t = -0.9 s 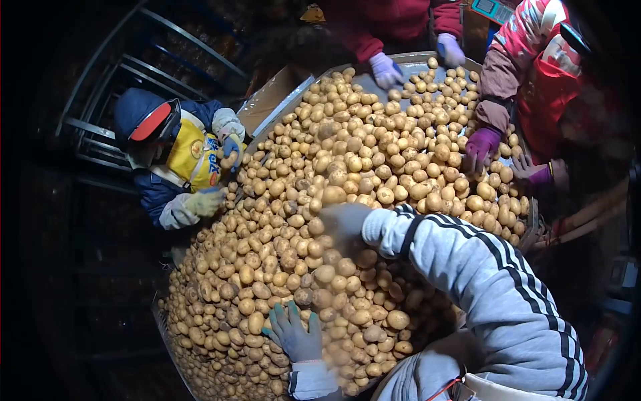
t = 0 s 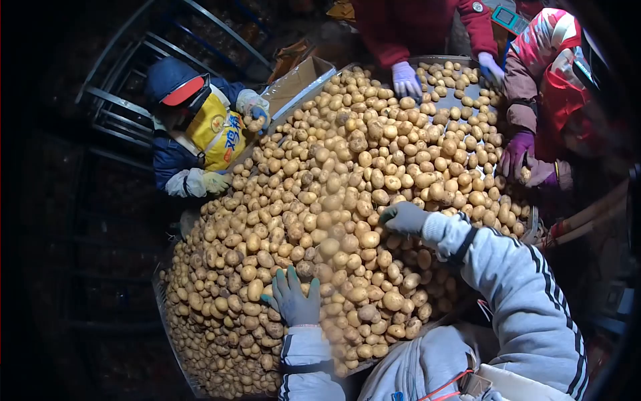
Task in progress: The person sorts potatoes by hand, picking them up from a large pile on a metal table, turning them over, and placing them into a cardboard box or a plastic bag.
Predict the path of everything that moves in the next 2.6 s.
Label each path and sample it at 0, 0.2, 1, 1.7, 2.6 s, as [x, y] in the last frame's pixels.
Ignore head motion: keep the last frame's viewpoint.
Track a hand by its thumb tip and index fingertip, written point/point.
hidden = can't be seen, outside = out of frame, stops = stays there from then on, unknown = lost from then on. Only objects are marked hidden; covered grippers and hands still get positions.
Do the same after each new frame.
round yellow potato: hidden hidden [357, 168] [434, 250] hidden
left hand: [317, 281]/[292, 269] [346, 275]/[318, 259] [361, 274]/[339, 252] [362, 273]/[339, 251] [368, 277]/[340, 253]
right hand: [386, 223]/[379, 220] [390, 208]/[385, 207] [354, 173]/[357, 171] [444, 243]/[427, 244] [468, 245]/[466, 238]

